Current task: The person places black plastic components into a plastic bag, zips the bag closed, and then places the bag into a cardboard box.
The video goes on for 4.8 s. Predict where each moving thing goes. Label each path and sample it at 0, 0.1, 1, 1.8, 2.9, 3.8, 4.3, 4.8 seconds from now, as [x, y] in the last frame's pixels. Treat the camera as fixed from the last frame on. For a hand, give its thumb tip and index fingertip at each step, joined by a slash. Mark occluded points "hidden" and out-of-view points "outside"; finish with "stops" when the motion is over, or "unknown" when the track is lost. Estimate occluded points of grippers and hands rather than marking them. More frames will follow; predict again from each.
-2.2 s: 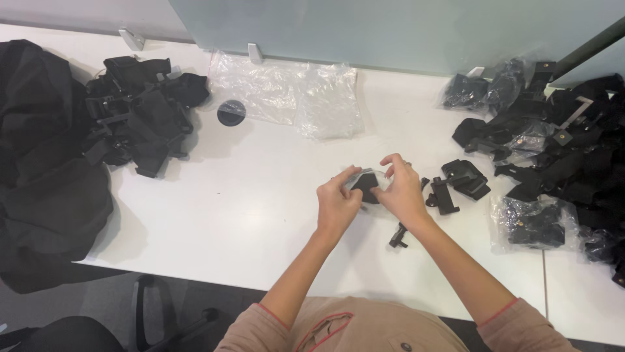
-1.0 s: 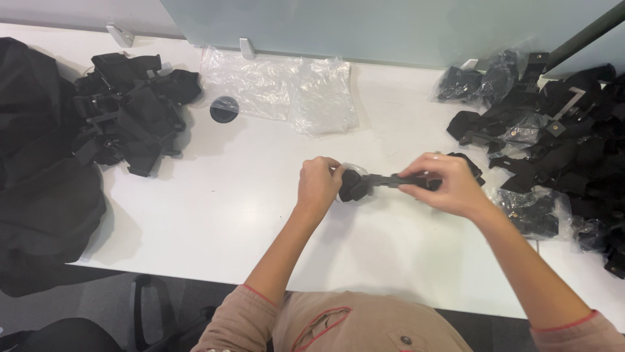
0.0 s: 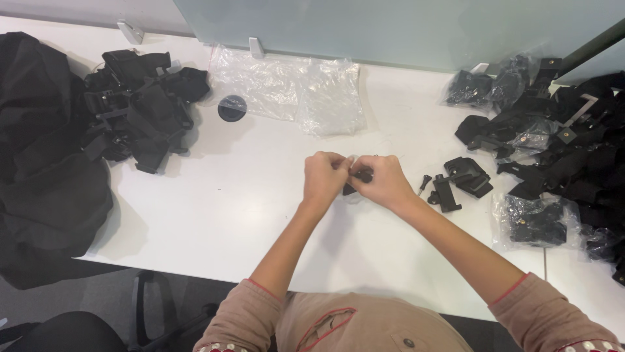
left hand: [349, 160]/[346, 163] [344, 155]/[338, 158] [336, 171]/[330, 170] [329, 163]/[326, 165] [324, 172]/[327, 142] [329, 173]/[327, 172] [337, 172]/[334, 169] [336, 171]/[334, 165]
right hand: [348, 177]/[350, 171] [354, 176]/[353, 166] [387, 163]/[374, 161] [385, 171]/[381, 167] [394, 168]/[394, 164] [386, 168]/[385, 161] [380, 167]/[383, 165] [376, 172]/[380, 169]

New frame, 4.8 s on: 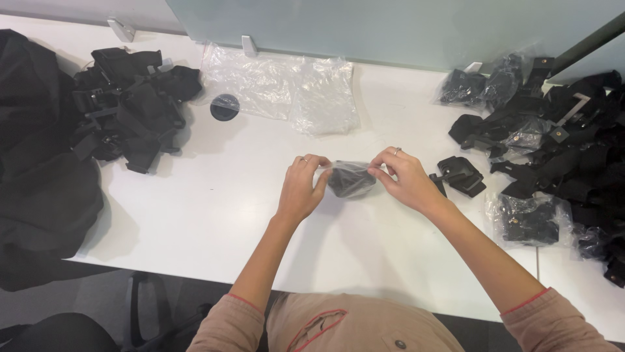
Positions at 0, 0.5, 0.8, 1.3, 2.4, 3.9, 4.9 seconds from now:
clear zip bag with black parts: [350, 181] [355, 183] [359, 183] [370, 187] [430, 221] outside outside
left hand: [329, 172]/[328, 166] [342, 170]/[340, 169] [356, 177]/[355, 169] [368, 176]/[367, 175] [451, 216]/[415, 215] outside outside
right hand: [370, 173]/[374, 169] [374, 174]/[373, 168] [373, 175]/[378, 169] [378, 182]/[382, 177] [457, 185]/[477, 190] outside outside

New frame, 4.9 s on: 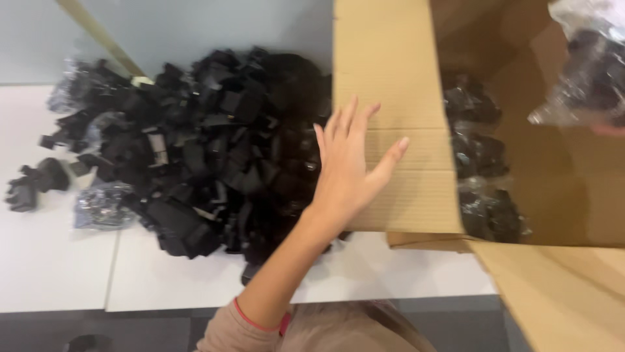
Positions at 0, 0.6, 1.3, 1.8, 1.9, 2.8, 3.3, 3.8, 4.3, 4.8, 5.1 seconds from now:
clear zip bag with black parts: [586, 73] [505, 69] [490, 77] [508, 104] [508, 104] hidden hidden hidden hidden hidden hidden
left hand: [405, 148]/[374, 105] [442, 119]/[434, 61] [438, 116]/[433, 56] [398, 113]/[386, 82] [359, 122]/[347, 93] outside outside outside outside outside outside
right hand: [571, 66]/[548, 73] [507, 64]/[507, 67] [469, 104]/[481, 67] [485, 30]/outside [478, 37]/[475, 12] [80, 272]/[46, 231] outside outside outside outside outside

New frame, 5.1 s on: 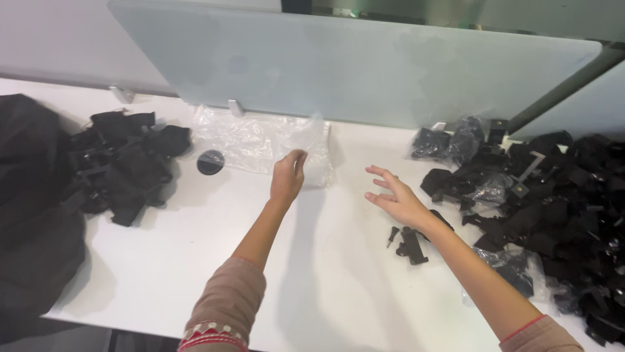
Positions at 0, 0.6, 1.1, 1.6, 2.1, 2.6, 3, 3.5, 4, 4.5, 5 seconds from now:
empty clear zip bag: [308, 145] [321, 206] [341, 205] [377, 218] [309, 199] [274, 182] [252, 185] [254, 194] [279, 198] [277, 190] [242, 204]
left hand: [304, 157]/[304, 155] [304, 191]/[311, 191] [272, 203]/[257, 197] [361, 232]/[365, 216] [310, 202]/[306, 192] [261, 189]/[265, 189] [246, 200]/[248, 191] [244, 201]/[243, 191] [263, 211]/[278, 196] [278, 218]/[281, 204] [227, 220]/[238, 198]
right hand: [368, 194]/[370, 169] [365, 204]/[356, 201] [379, 211]/[367, 209] [369, 208]/[365, 194] [312, 197]/[315, 189] [267, 200]/[273, 190] [254, 199]/[261, 190] [283, 196]/[295, 195] [312, 204]/[296, 201] [290, 203]/[276, 197] [270, 203]/[255, 197]

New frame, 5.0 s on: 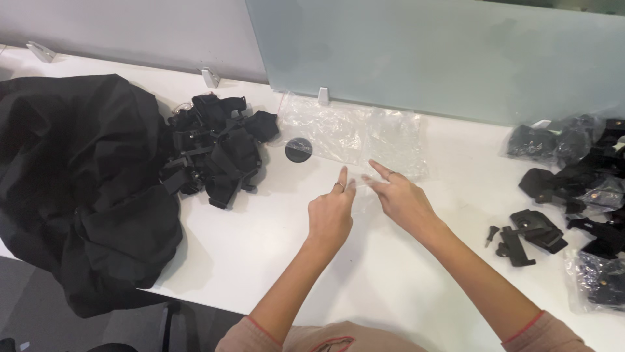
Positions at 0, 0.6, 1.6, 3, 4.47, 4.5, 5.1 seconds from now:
black head strap mount: [232, 156] [238, 153] [311, 192] [346, 216] [366, 234] [368, 239] [386, 249]
black plastic phone clamp: hidden hidden [333, 144] [361, 176] [363, 194] [363, 194] [375, 196]
left hand: [339, 207]/[351, 186] [230, 145]/[217, 131] [296, 171]/[302, 164] [349, 191]/[350, 178] [369, 220]/[367, 214] [370, 222]/[367, 215] [376, 214]/[378, 220]
right hand: [383, 194]/[367, 187] [394, 213]/[385, 206] [328, 168]/[329, 154] [359, 183]/[362, 171] [349, 190]/[356, 196] [349, 192]/[356, 198] [386, 196]/[362, 190]

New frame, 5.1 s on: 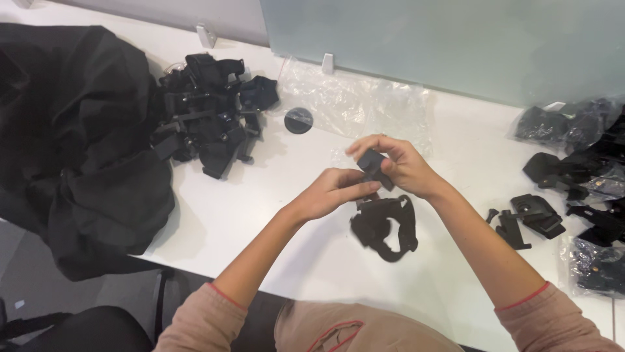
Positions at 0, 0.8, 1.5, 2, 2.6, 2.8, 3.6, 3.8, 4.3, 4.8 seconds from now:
black head strap mount: [383, 223] [354, 208] [363, 217] [335, 227] [339, 226] [348, 219] [353, 230] [349, 222] [336, 197] [356, 184]
black plastic phone clamp: [375, 167] [366, 168] [377, 192] [377, 198] [378, 191] [384, 177] [377, 205] [369, 183] [403, 196] hidden
left hand: [375, 187]/[377, 193] [361, 185]/[349, 181] [363, 207]/[364, 197] [357, 187]/[366, 201] [359, 185]/[368, 200] [364, 182]/[373, 190] [361, 201]/[367, 213] [350, 189]/[356, 207] [333, 183]/[341, 185] [367, 188]/[361, 172]
right hand: [388, 168]/[361, 161] [377, 203]/[370, 178] [383, 188]/[367, 178] [378, 193]/[368, 188] [386, 190]/[391, 159] [387, 180]/[374, 184] [380, 216]/[369, 203] [385, 210]/[374, 204] [400, 203]/[399, 187] [378, 201]/[376, 182]

